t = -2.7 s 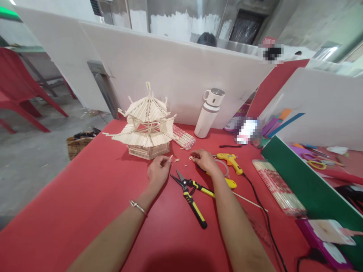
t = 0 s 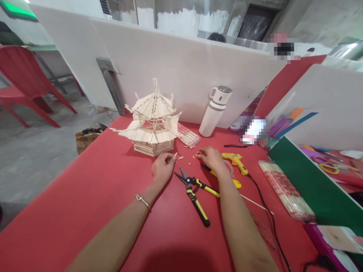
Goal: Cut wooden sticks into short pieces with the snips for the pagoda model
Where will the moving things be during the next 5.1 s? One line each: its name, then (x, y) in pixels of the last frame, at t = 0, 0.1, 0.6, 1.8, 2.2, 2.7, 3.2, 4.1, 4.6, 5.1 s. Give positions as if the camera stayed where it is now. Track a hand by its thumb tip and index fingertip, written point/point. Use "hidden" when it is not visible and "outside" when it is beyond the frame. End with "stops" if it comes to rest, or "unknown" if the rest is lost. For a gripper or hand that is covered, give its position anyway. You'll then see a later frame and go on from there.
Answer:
left hand: (174, 158)/(173, 159) (174, 158)/(174, 160) (174, 158)/(173, 160) (174, 158)/(174, 160) (174, 159)/(174, 160) (174, 159)/(174, 160) (182, 158)/(181, 159) (175, 157)/(174, 158) stops
right hand: (200, 155)/(200, 152) (198, 155)/(199, 153) (199, 155)/(197, 151) (195, 155)/(193, 155) (194, 154)/(192, 154) (187, 149)/(187, 148) (185, 152)/(184, 152) (191, 157)/(192, 157) (178, 152)/(177, 151) (192, 155)/(187, 152)

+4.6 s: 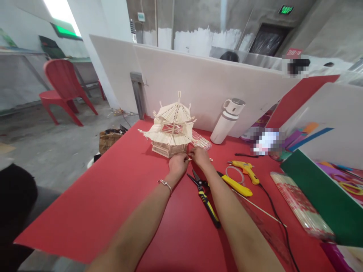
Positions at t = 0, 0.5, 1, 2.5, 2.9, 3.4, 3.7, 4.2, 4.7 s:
black and yellow snips: (203, 191) (203, 191) (204, 191) (206, 187) (205, 187) (207, 188) (208, 189) (208, 187) (205, 176)
short wooden stick: (188, 159) (188, 158) (184, 164) (192, 166) (192, 166) (193, 167) (193, 169) (196, 169) (199, 157)
left hand: (188, 160)/(189, 161) (188, 159)/(188, 160) (182, 165)/(183, 166) (194, 168)/(197, 169) (195, 168)/(198, 170) (196, 169)/(199, 171) (196, 169)/(199, 171) (199, 170)/(201, 175) (212, 178)/(206, 167)
right hand: (191, 154)/(190, 155) (205, 158)/(200, 155) (203, 206)/(211, 186) (207, 204)/(203, 185) (206, 205)/(203, 184) (208, 205)/(203, 184) (213, 207)/(204, 188) (207, 206)/(204, 185) (200, 192)/(199, 184)

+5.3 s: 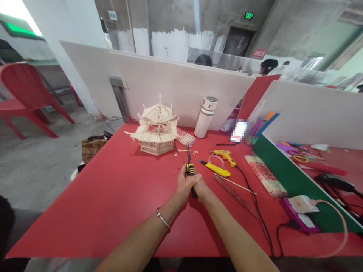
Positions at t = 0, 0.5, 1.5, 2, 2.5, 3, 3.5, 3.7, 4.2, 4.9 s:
short wooden stick: (183, 150) (188, 151) (188, 145) (188, 145) (188, 146) stops
left hand: (200, 175)/(193, 165) (181, 150)/(182, 158) (189, 145)/(188, 152) (189, 147)/(183, 152) (190, 147)/(183, 153) (189, 143)/(188, 153) (189, 147)/(188, 153) (189, 147)/(188, 154) (196, 158)/(187, 152) (201, 178)/(192, 165)
right hand: (185, 173)/(185, 175) (189, 175)/(189, 165) (189, 178)/(188, 165) (191, 179)/(188, 165) (188, 180)/(187, 168) (188, 180)/(188, 169) (190, 180)/(189, 169) (190, 180)/(188, 169) (189, 177)/(187, 168) (186, 177)/(186, 171)

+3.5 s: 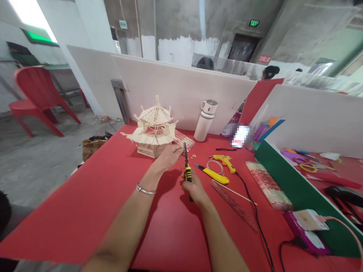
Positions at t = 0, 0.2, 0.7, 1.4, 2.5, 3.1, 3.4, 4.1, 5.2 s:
short wooden stick: (184, 151) (184, 151) (184, 151) (185, 152) (182, 155) (178, 155) (179, 155) (176, 156) (176, 156)
left hand: (184, 150)/(183, 157) (185, 151)/(183, 158) (190, 163)/(183, 156) (195, 184)/(187, 170) (183, 149)/(182, 158) (178, 150)/(177, 161) (179, 150)/(178, 160) (177, 152)/(176, 160) (177, 153)/(177, 161)
right hand: (184, 186)/(184, 174) (183, 186)/(183, 174) (183, 182)/(183, 173) (181, 182)/(181, 175) (182, 190)/(180, 177) (178, 193)/(178, 182) (180, 191)/(181, 182) (180, 191)/(181, 182) (182, 196)/(178, 181)

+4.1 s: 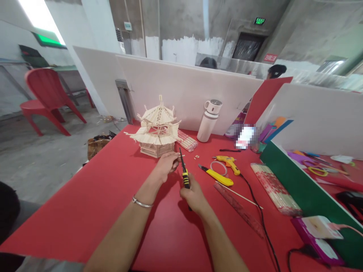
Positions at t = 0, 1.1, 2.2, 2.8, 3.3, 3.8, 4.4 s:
black and yellow snips: (185, 178) (186, 179) (187, 180) (187, 178) (187, 180) (188, 177) (196, 173)
short wooden stick: (179, 156) (179, 156) (179, 157) (178, 155) (177, 154) (179, 156) (190, 153)
left hand: (180, 152)/(179, 161) (180, 154)/(180, 161) (183, 155)/(180, 162) (183, 156)/(180, 161) (183, 156)/(179, 161) (192, 166)/(185, 163) (202, 191)/(199, 175)
right hand: (183, 192)/(184, 183) (185, 198)/(181, 182) (181, 195)/(181, 186) (183, 196)/(183, 189) (180, 193)/(186, 193) (181, 189)/(183, 187) (187, 180)/(188, 183)

